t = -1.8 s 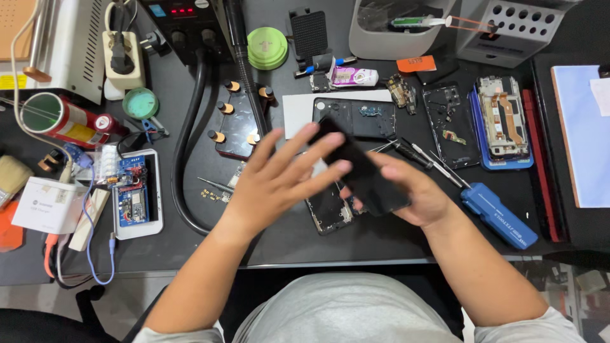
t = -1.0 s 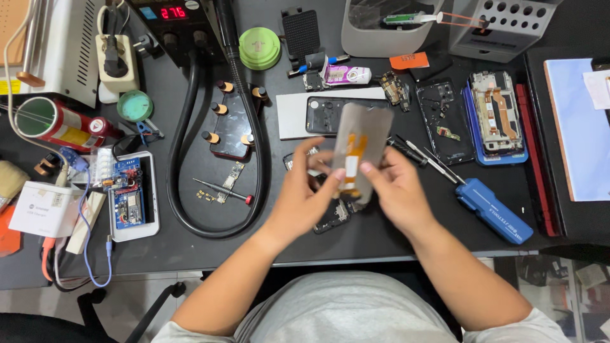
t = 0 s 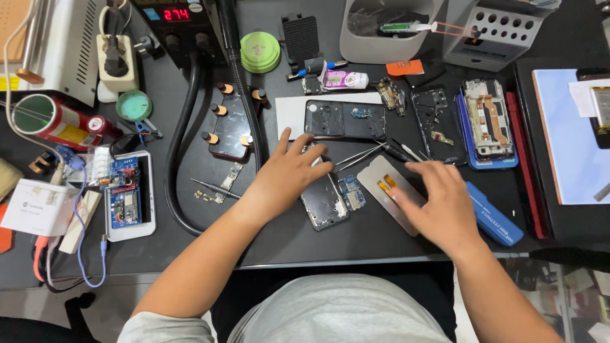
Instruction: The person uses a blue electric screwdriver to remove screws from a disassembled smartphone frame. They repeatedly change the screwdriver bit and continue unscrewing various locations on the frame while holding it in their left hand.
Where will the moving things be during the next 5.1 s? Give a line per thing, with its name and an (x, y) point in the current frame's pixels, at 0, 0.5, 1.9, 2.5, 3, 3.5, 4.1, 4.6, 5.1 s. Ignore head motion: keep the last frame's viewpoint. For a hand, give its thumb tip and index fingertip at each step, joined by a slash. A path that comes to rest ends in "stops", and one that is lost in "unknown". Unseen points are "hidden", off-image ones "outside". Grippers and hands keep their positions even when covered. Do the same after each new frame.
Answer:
black and silver smartphone frame: (319, 192) (327, 178) (323, 130) (303, 114) (294, 114) (292, 114) (277, 98) (252, 93) (250, 91)
blue electric screwdriver: (492, 215) (492, 215) (492, 215) (492, 215) (485, 208) (491, 193) (362, 231) (351, 225) (352, 225)
left hand: (305, 175)/(329, 164) (291, 180)/(334, 153) (293, 119)/(340, 113) (266, 107)/(311, 92) (262, 101)/(307, 84) (271, 102)/(312, 85) (263, 102)/(311, 83) (239, 103)/(292, 77) (238, 102)/(289, 76)
right hand: (394, 192)/(408, 164) (367, 206)/(374, 162) (344, 161)/(336, 130) (423, 183)/(439, 149) (467, 216)/(479, 185) (483, 197)/(488, 165) (366, 223)/(346, 199) (353, 215)/(338, 199) (350, 212)/(338, 202)

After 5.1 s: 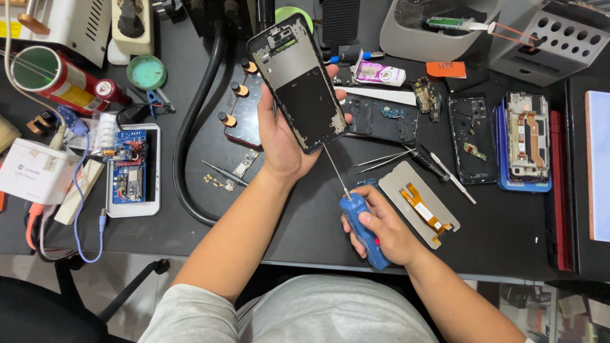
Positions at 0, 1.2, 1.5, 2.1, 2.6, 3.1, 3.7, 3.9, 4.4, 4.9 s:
black and silver smartphone frame: (296, 83) (297, 83) (300, 84) (300, 84) (299, 84) (305, 95) (287, 91) (288, 91) (291, 93) (298, 98)
left hand: (260, 84)/(319, 62) (259, 84)/(321, 63) (265, 85)/(323, 66) (265, 85)/(325, 69) (262, 83)/(325, 67) (249, 84)/(322, 57) (228, 93)/(292, 58) (230, 92)/(293, 58) (234, 91)/(296, 59) (243, 93)/(309, 61)

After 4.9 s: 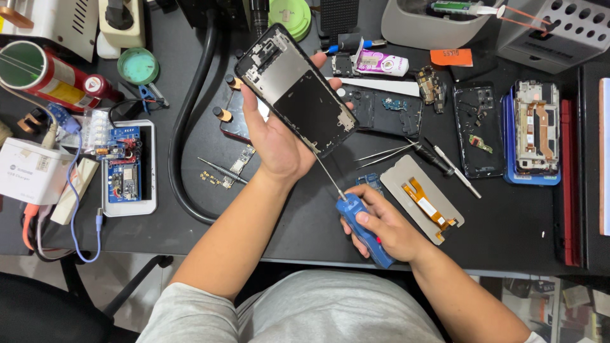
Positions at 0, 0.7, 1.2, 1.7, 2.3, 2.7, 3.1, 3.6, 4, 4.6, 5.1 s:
black and silver smartphone frame: (296, 91) (296, 89) (293, 86) (291, 86) (286, 85) (293, 89) (303, 97) (308, 101) (315, 105) (312, 105) (337, 85)
blue electric screwdriver: (364, 230) (368, 231) (363, 231) (364, 232) (364, 231) (363, 231) (362, 230) (361, 229) (362, 230) (370, 234) (384, 228)
left hand: (238, 86)/(307, 51) (240, 79)/(300, 47) (233, 78)/(308, 52) (230, 81)/(300, 50) (224, 83)/(296, 50) (232, 85)/(303, 50) (246, 87)/(313, 59) (253, 90)/(319, 61) (256, 90)/(333, 69) (257, 85)/(323, 65) (327, 98)/(331, 69)
right hand: (359, 216)/(344, 200) (369, 224)/(350, 203) (355, 221)/(343, 202) (357, 223)/(342, 206) (358, 220)/(342, 205) (357, 219)/(343, 203) (356, 218)/(342, 202) (356, 217)/(341, 201) (359, 219)/(344, 202) (381, 227)/(352, 207) (401, 223)/(368, 197)

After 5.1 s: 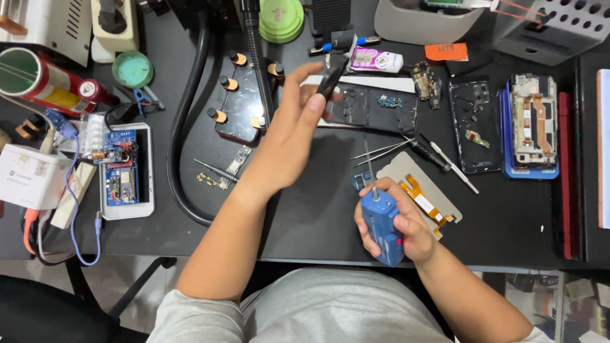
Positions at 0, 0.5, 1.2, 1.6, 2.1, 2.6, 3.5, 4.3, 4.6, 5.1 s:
black and silver smartphone frame: (329, 84) (340, 179) (313, 175) (312, 183) stops
blue electric screwdriver: (382, 226) (412, 202) (414, 187) (376, 179) (353, 185) (350, 186) (351, 183) (356, 185) (354, 184) (351, 184)
left hand: (320, 97)/(325, 67) (365, 189)/(332, 149) (318, 150)/(309, 137) (336, 126)/(337, 105) (328, 103)/(337, 98) (318, 97)/(326, 91) (326, 105)/(334, 98) (336, 111)/(345, 101) (330, 109)/(338, 102) (320, 110)/(328, 103)
right hand: (398, 220)/(366, 194) (438, 192)/(398, 164) (438, 175)/(400, 144) (390, 169)/(366, 138) (357, 175)/(344, 152) (353, 177)/(339, 153) (344, 182)/(349, 151) (352, 185)/(353, 152) (348, 184)/(352, 151) (344, 189)/(349, 153)

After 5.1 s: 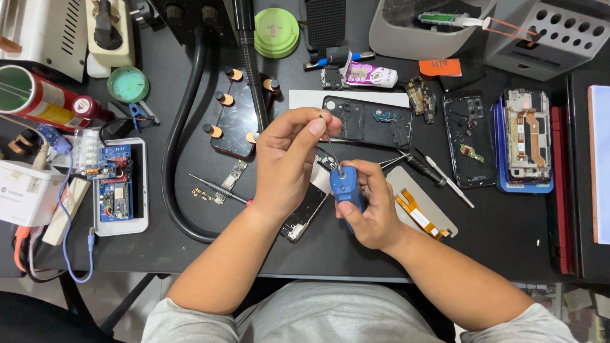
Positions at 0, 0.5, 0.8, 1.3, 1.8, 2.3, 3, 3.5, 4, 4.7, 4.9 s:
blue electric screwdriver: (347, 197) (351, 198) (346, 200) (342, 200) (348, 200) (350, 198) (346, 199) (353, 196) (349, 205) (363, 194) (367, 189)
left hand: (315, 125)/(324, 117) (330, 136)/(335, 125) (316, 123)/(321, 118) (295, 112)/(303, 111) (267, 90)/(275, 94) (323, 127)/(333, 122) (267, 104)/(280, 118) (330, 124)/(331, 105) (320, 129)/(331, 125) (313, 154)/(282, 142) (322, 207)/(284, 167)
right hand: (340, 203)/(345, 166) (345, 204)/(348, 167) (340, 206)/(342, 169) (337, 207)/(340, 170) (345, 206)/(345, 171) (344, 202)/(348, 166) (339, 208)/(344, 172) (347, 202)/(351, 166) (351, 210)/(341, 175) (372, 196)/(357, 160) (377, 189)/(365, 153)

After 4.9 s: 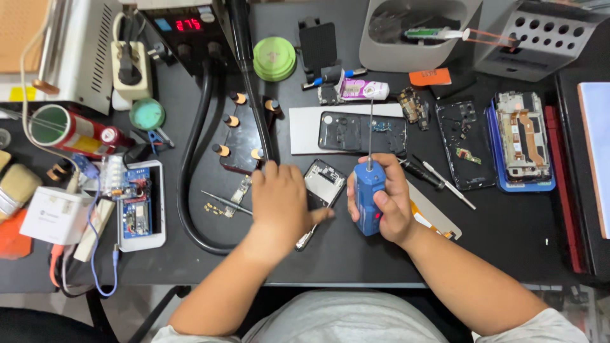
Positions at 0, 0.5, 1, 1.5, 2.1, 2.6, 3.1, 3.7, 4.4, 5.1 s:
black and silver smartphone frame: (314, 201) (326, 192) (301, 103) (271, 91) (262, 92) (264, 94) (268, 95) (278, 100) (280, 101) (294, 105)
blue electric screwdriver: (370, 196) (374, 189) (390, 173) (358, 206) (356, 210) stops
left hand: (329, 217)/(291, 180) (332, 222)/(312, 177) (294, 100)/(303, 79) (227, 90)/(267, 53) (221, 94)/(264, 54) (224, 100)/(264, 57) (229, 101)/(267, 59) (240, 103)/(284, 67) (242, 103)/(287, 68) (258, 105)/(300, 74)
right hand: (378, 195)/(366, 162) (382, 181)/(372, 152) (398, 162)/(386, 129) (349, 202)/(336, 181) (347, 204)/(334, 187) (346, 203)/(333, 187) (346, 203)/(333, 189) (346, 204)/(333, 188) (346, 203)/(333, 188) (351, 200)/(334, 188)

